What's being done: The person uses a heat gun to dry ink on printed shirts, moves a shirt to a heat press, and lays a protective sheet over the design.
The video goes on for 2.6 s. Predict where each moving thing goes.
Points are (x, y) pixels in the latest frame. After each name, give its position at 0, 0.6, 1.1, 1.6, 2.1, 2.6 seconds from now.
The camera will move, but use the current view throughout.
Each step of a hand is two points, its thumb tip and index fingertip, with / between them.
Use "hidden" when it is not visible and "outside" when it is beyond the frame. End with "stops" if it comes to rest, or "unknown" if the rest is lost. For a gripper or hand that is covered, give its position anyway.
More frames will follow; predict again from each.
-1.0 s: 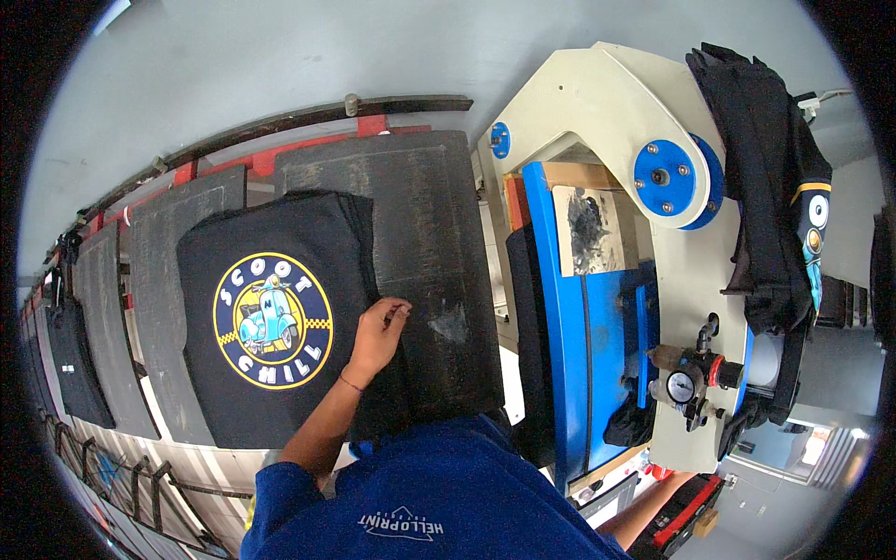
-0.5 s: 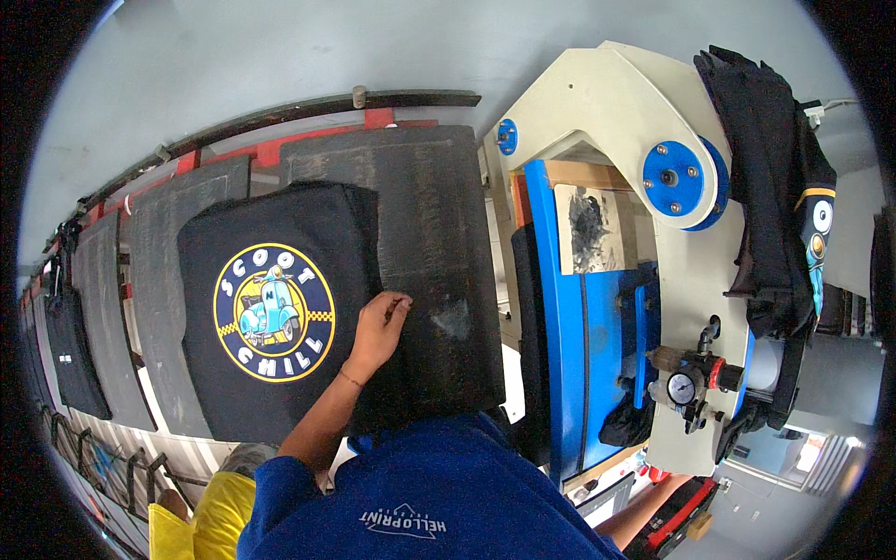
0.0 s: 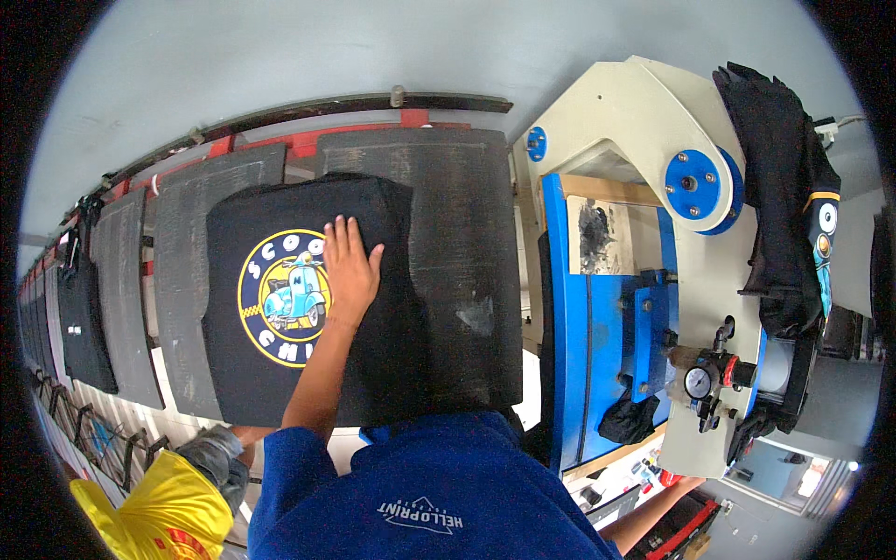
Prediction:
left hand: (378, 246)/(353, 220) (438, 358)/(417, 326) (297, 376)/(269, 359) (268, 248)/(262, 218) (249, 206)/(240, 179) (218, 342)/(206, 342)
right hand: (708, 445)/(721, 438) (709, 434)/(728, 425) (639, 509)/(638, 496) (330, 262)/(326, 232) (359, 177)/(367, 149) (421, 330)/(446, 323)

